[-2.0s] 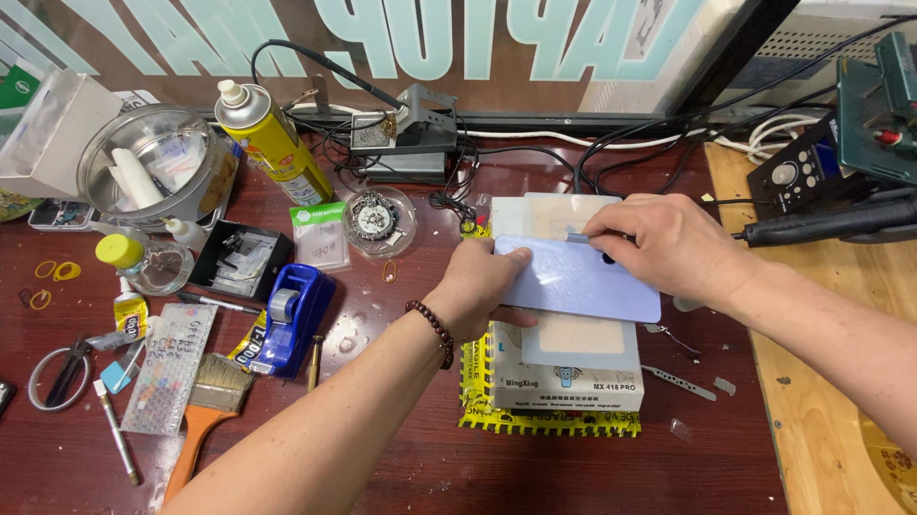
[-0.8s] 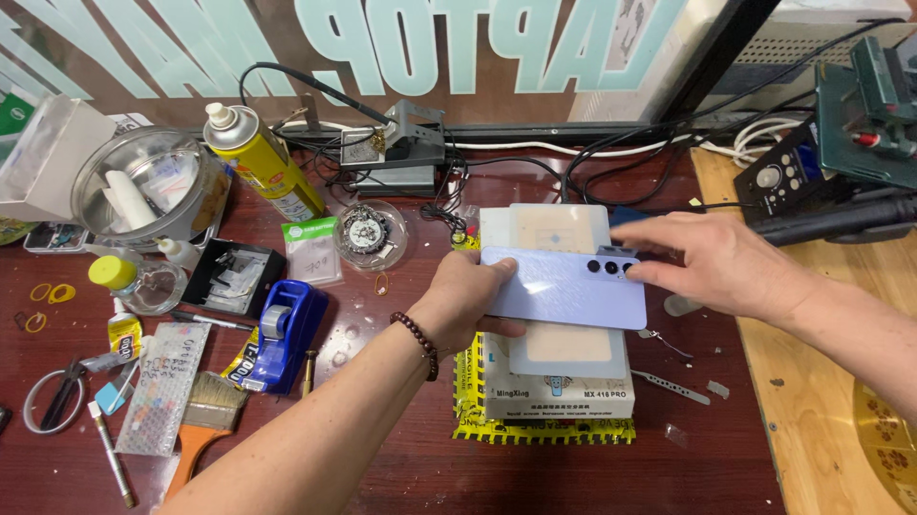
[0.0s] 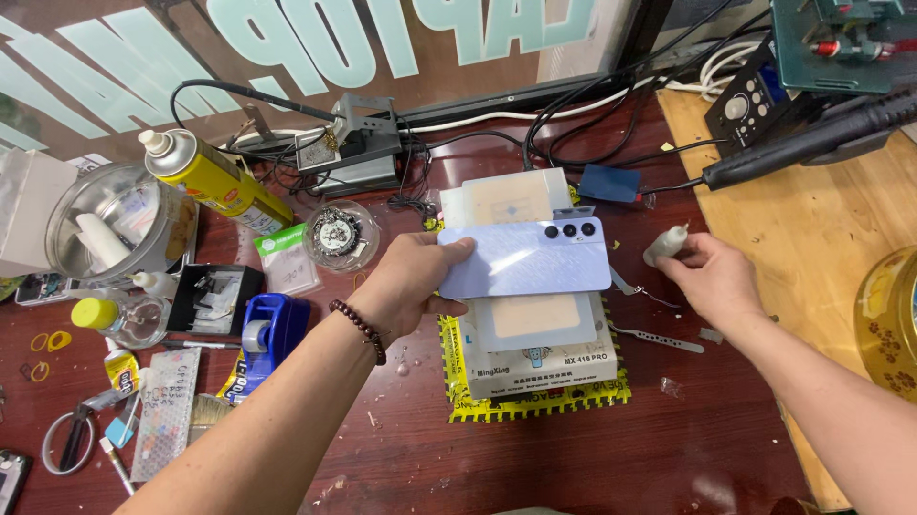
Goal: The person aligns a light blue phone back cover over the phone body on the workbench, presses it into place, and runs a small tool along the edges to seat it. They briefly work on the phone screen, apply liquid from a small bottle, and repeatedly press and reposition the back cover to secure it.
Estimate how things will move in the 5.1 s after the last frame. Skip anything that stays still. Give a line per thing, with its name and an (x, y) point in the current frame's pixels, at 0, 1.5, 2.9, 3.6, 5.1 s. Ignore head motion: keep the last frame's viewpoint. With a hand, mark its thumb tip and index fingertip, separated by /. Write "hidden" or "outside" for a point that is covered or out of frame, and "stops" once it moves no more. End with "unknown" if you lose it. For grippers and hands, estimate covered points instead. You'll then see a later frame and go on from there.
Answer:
small metal razor blade: (573, 212) (573, 212) (546, 212) (489, 214) (478, 213)
small translucent dropper bottle: (665, 246) (707, 219) hidden hidden hidden
left hand: (470, 242)/(471, 250) (473, 240)/(474, 248) (502, 246)/(498, 249) stops
right hand: (658, 263)/(674, 246) (713, 238)/(706, 206) (564, 211)/(559, 203) (502, 213)/(499, 205) (494, 217)/(493, 209)

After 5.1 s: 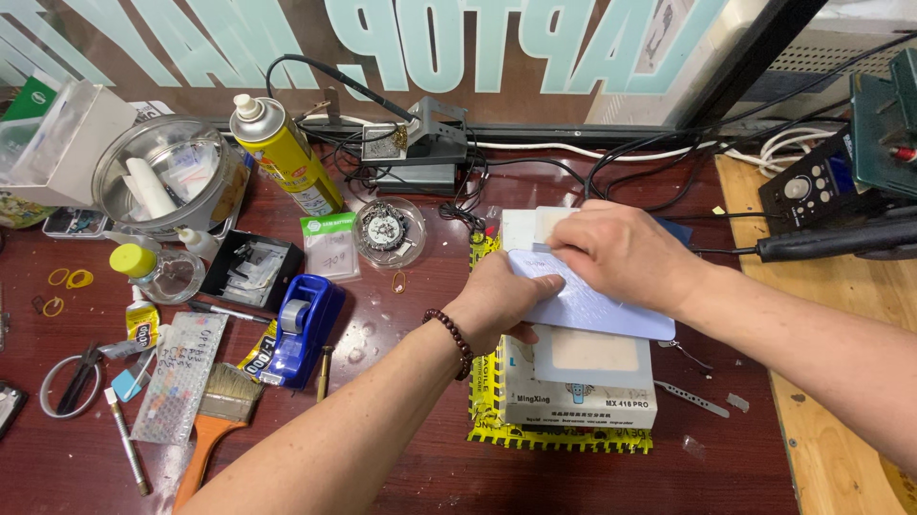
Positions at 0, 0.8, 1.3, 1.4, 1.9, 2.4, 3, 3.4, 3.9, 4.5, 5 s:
small metal razor blade: (542, 248) (545, 247) (539, 242) (539, 243) (522, 241) (567, 248) (576, 250) (577, 250) (586, 251) (613, 254) (623, 255)
right hand: (561, 255)/(561, 247) (567, 256)/(563, 249) (560, 251)/(555, 242) (558, 248)/(553, 241) (538, 247)/(538, 240) (583, 253)/(581, 245) (596, 259)/(593, 249) (593, 257)/(593, 247) (606, 258)/(604, 249) (631, 260)/(631, 251) (640, 262)/(641, 252)

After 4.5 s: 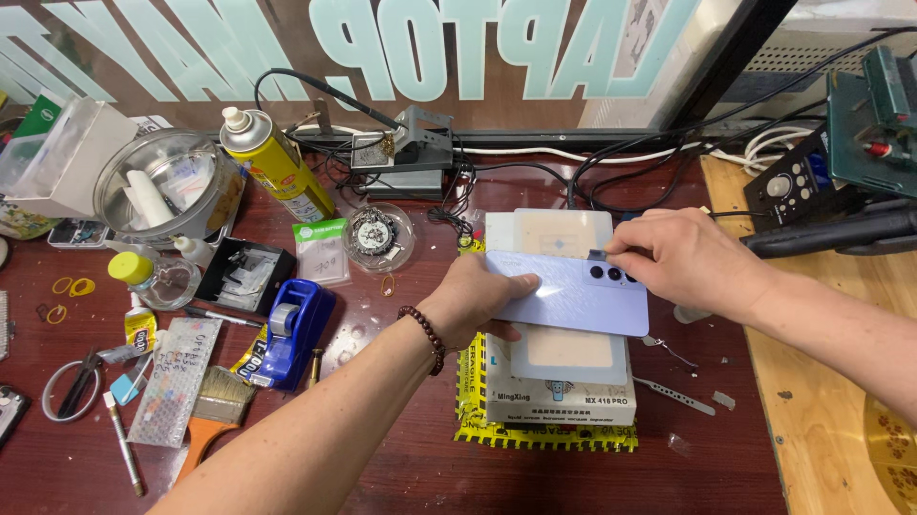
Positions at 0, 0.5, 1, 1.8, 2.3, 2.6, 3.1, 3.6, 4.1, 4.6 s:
small metal razor blade: (599, 255) (610, 255) (609, 258) (584, 257) (554, 254) (531, 251) (508, 247) (501, 245) (503, 247) (584, 256)
right hand: (615, 260)/(615, 251) (625, 262)/(626, 252) (625, 264)/(623, 257) (601, 267)/(601, 259) (570, 260)/(570, 251) (548, 257)/(548, 252) (526, 251)/(526, 246) (520, 252)/(521, 247) (521, 248)/(521, 246) (601, 265)/(601, 258)

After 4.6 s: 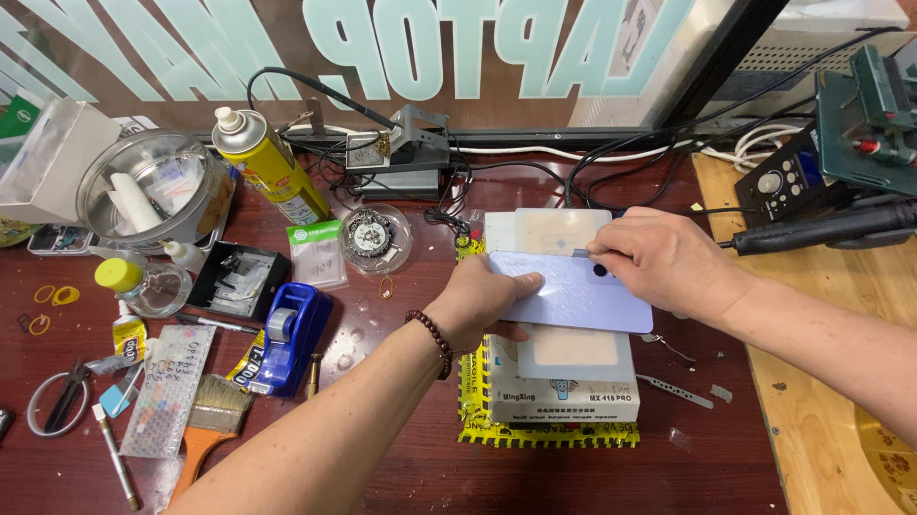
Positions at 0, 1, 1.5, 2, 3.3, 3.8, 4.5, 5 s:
small metal razor blade: (583, 253) (554, 249) (541, 251) (510, 247) (560, 248) (561, 248) (586, 251) (607, 257)
left hand: (539, 279)/(524, 278) (539, 279)/(527, 280) (539, 280)/(526, 286) (541, 276)/(532, 281) (545, 276)/(527, 273) (545, 283)/(507, 253) stops
right hand: (600, 262)/(600, 255) (565, 254)/(564, 243) (556, 252)/(556, 249) (525, 256)/(531, 251) (579, 258)/(577, 249) (578, 253)/(572, 241) (597, 254)/(595, 246) (623, 262)/(622, 250)

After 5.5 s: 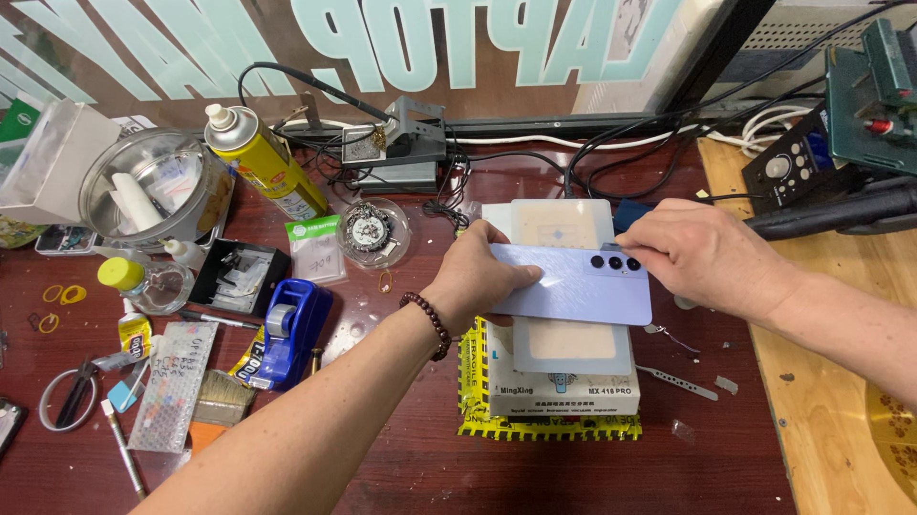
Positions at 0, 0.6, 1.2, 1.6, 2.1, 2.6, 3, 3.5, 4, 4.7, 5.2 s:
light blue smartphone: (569, 283) (568, 286) (562, 285) (564, 282) (527, 302) (551, 310) (552, 308) (554, 306) (555, 306) (551, 306) (547, 306)
small metal razor blade: (612, 246) (663, 242) (645, 256) (610, 223) (622, 226) (608, 220) (579, 220) (578, 221) (575, 224) (564, 224) (573, 224)
left hand: (543, 273)/(511, 247) (537, 273)/(508, 254) (510, 270)/(506, 264) (501, 269)/(497, 263) (518, 227)/(519, 221) (576, 257)/(542, 214) (532, 266)/(507, 258) (542, 288)/(515, 277) (549, 296)/(516, 284) stops
right hand: (631, 256)/(628, 245) (672, 251)/(664, 250) (657, 265)/(650, 265) (622, 230)/(614, 233) (634, 233)/(623, 235) (623, 228)/(627, 221) (592, 228)/(591, 215) (592, 229)/(593, 215) (588, 227)/(589, 218) (579, 230)/(579, 223) (623, 237)/(626, 216)

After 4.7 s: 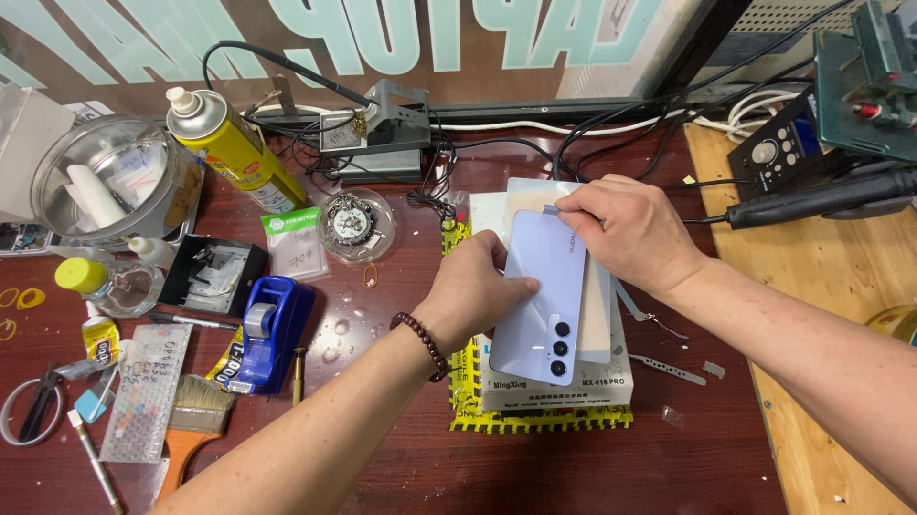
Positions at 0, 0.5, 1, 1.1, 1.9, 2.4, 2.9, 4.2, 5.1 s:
small translucent dropper bottle: (685, 286) (685, 286) (685, 286) (685, 286) (685, 286) (680, 257) (625, 226) (688, 269) (678, 278)
left hand: (539, 286)/(509, 270) (535, 285)/(503, 273) (536, 284)/(508, 266) (536, 283)/(508, 263) (530, 279)/(500, 267) (524, 286)/(496, 296) (533, 271)/(519, 283) (531, 291)/(487, 256) (563, 301)/(504, 241)
right hand: (567, 216)/(567, 209) (612, 223)/(614, 201) (567, 211)/(574, 207) (564, 213)/(571, 208) (730, 184)/(729, 169) (660, 259)/(674, 240) (599, 236)/(612, 204) (687, 266)/(700, 252) (561, 210)/(560, 191)

